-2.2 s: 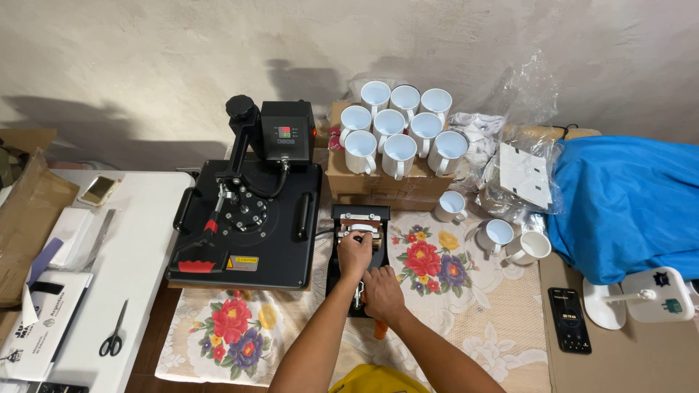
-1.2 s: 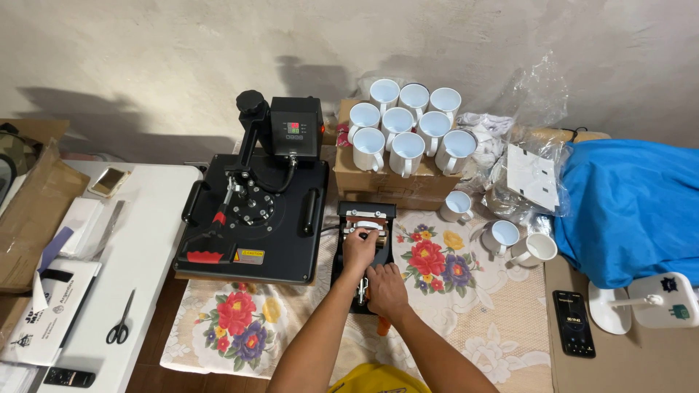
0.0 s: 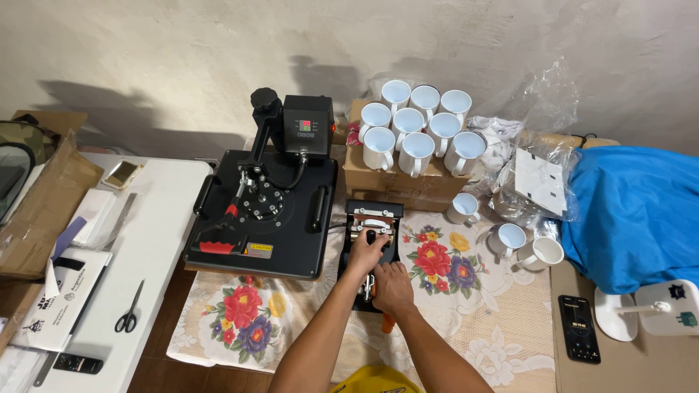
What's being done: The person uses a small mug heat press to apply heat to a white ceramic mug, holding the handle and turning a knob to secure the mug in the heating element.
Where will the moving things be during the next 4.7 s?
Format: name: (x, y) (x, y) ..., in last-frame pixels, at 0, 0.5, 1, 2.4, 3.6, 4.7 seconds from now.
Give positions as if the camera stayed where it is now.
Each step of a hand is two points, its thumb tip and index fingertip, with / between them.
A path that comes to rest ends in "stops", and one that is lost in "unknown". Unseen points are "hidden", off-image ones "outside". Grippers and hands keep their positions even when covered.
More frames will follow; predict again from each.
left hand: (387, 235)/(382, 240) (390, 239)/(381, 238) (389, 239)/(380, 238) (383, 219)/(379, 234) (382, 223)/(383, 232) (394, 220)/(386, 235)

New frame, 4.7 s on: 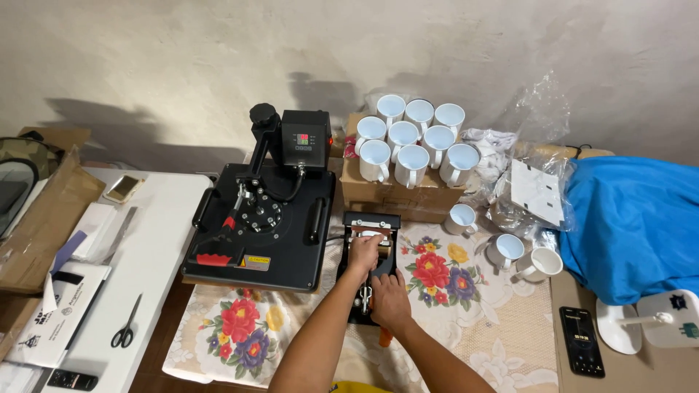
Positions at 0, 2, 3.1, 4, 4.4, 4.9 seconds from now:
orange cloth: (386, 334) (348, 280) (390, 334) (391, 332) (386, 313) (386, 312)
left hand: (383, 236)/(375, 251) (383, 244)/(383, 255) (387, 242)/(388, 253) (394, 240)/(386, 255) stops
right hand: (378, 307)/(375, 291) outside/(249, 376) (373, 319)/(377, 278) (389, 312)/(387, 291) stops

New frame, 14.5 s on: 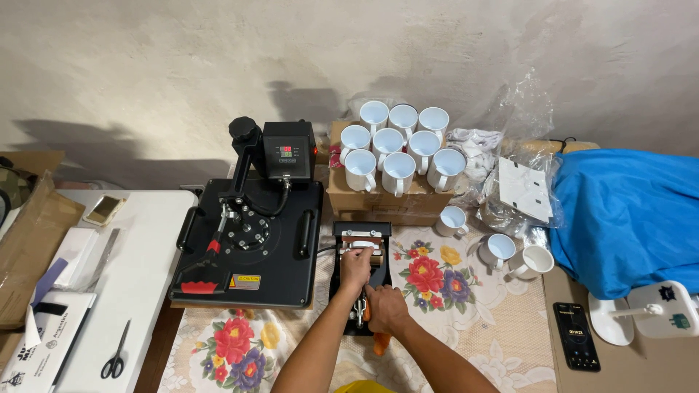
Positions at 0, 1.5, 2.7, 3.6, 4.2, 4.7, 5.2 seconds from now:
left hand: (373, 248)/(369, 266) (372, 248)/(369, 264) (371, 248)/(370, 265) (371, 249)/(369, 265) (371, 251)/(372, 264) (364, 250)/(366, 264) (360, 255)/(363, 261)
right hand: (375, 322)/(369, 295) (375, 322)/(370, 296) (373, 323)/(366, 292) (374, 325)/(368, 297) (370, 328)/(368, 300) (366, 326)/(363, 299) (356, 329)/(359, 304)

